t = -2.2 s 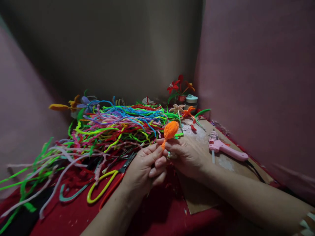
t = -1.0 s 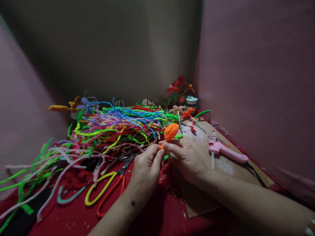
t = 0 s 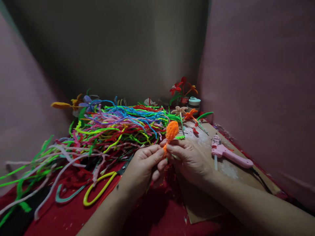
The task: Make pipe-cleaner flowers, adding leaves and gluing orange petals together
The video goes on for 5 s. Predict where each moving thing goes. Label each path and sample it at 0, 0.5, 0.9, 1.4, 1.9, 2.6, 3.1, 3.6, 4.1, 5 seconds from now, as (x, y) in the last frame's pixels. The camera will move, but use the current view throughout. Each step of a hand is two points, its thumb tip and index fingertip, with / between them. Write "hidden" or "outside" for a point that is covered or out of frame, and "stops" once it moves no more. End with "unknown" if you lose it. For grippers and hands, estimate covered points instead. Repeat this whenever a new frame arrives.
left hand: (166, 151)/(167, 161) (163, 153)/(166, 158) (166, 150)/(161, 164) (163, 151)/(167, 160) (166, 158)/(164, 158) (164, 153)/(164, 163) (164, 152)/(166, 160) (160, 158)/(164, 159) (165, 155)/(167, 162) (166, 152)/(170, 164)
right hand: (167, 148)/(165, 147) (165, 150)/(161, 147) (167, 149)/(164, 147) (167, 150)/(166, 153) (166, 149)/(164, 146) (166, 150)/(161, 147) (166, 151)/(164, 155) (165, 149)/(161, 149) (167, 149)/(161, 149) (167, 149)/(167, 151)

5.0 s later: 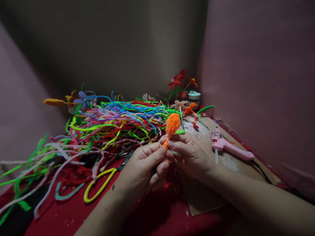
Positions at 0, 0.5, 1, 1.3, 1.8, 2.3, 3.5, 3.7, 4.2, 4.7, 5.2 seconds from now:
left hand: (166, 147)/(170, 159) (169, 152)/(169, 150) (164, 149)/(168, 151) (166, 147)/(166, 155) (163, 149)/(166, 157) (166, 154)/(164, 151) (165, 149)/(169, 158) (169, 153)/(167, 156) (163, 150)/(165, 154) (165, 146)/(164, 157) (168, 148)/(165, 162)
right hand: (167, 144)/(166, 146) (167, 142)/(166, 140) (165, 144)/(162, 142) (167, 144)/(163, 142) (168, 143)/(160, 141) (167, 144)/(162, 142) (167, 145)/(164, 147) (168, 142)/(165, 144) (166, 144)/(160, 143) (167, 144)/(163, 143) (167, 144)/(163, 142)

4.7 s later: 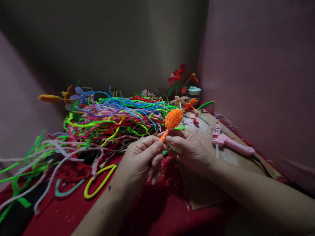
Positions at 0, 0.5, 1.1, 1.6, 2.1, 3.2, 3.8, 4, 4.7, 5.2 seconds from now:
left hand: (165, 141)/(164, 152) (168, 143)/(165, 157) (161, 147)/(163, 150) (163, 142)/(160, 155) (164, 140)/(165, 149) (163, 142)/(166, 149) (165, 141)/(166, 148) (164, 142)/(167, 149) (162, 146)/(165, 141) (165, 141)/(167, 146)
right hand: (167, 139)/(163, 138) (167, 139)/(163, 138) (165, 140)/(162, 139) (164, 141)/(161, 141) (166, 139)/(161, 138) (165, 139)/(159, 137) (167, 142)/(158, 135) (166, 143)/(160, 139) (164, 140)/(160, 139) (165, 139)/(155, 135)

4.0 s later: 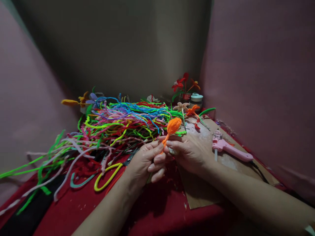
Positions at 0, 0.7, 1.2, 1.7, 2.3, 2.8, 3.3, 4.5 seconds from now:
left hand: (165, 144)/(168, 150) (164, 148)/(167, 144) (166, 143)/(168, 148) (164, 142)/(165, 148) (164, 144)/(165, 149) (169, 146)/(170, 151) (166, 150)/(167, 153) (167, 144)/(167, 154)
right hand: (167, 145)/(162, 141) (166, 143)/(162, 142) (166, 142)/(158, 138) (166, 142)/(159, 136) (167, 144)/(163, 137) (167, 142)/(165, 142) (167, 143)/(166, 142) (167, 143)/(163, 141)

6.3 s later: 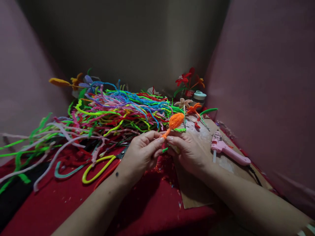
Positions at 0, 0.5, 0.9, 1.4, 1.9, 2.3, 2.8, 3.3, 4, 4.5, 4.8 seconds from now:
left hand: (166, 137)/(165, 142) (166, 139)/(165, 150) (164, 146)/(163, 146) (162, 141)/(162, 149) (165, 139)/(163, 147) (165, 140)/(166, 147) (168, 145)/(165, 150) (163, 144)/(164, 151) stops
right hand: (167, 139)/(161, 134) (168, 140)/(165, 136) (168, 140)/(167, 139) (166, 140)/(163, 139) (167, 140)/(166, 138) (167, 140)/(164, 137) (167, 140)/(166, 137) (167, 140)/(164, 137) (168, 136)/(167, 138) stops

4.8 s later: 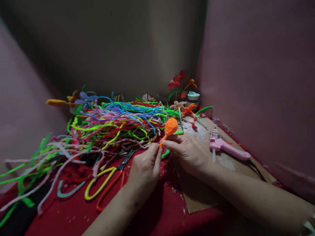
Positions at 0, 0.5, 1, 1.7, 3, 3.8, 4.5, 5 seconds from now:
orange pipe-cleaner petal bud: (170, 128) (171, 128) (173, 128) (170, 116) (166, 122) (164, 122) (165, 123) (167, 122)
left hand: (160, 151)/(163, 155) (160, 151)/(164, 154) (162, 151)/(164, 156) (158, 133)/(154, 140) (155, 140)/(159, 141) (156, 138)/(159, 145) (158, 145)/(160, 147) (154, 141)/(158, 148)
right hand: (164, 144)/(163, 144) (164, 144)/(164, 144) (165, 144)/(164, 144) (156, 132)/(158, 129) (157, 138)/(158, 136) (157, 140)/(156, 138) (156, 142)/(157, 141) (157, 140)/(157, 138)

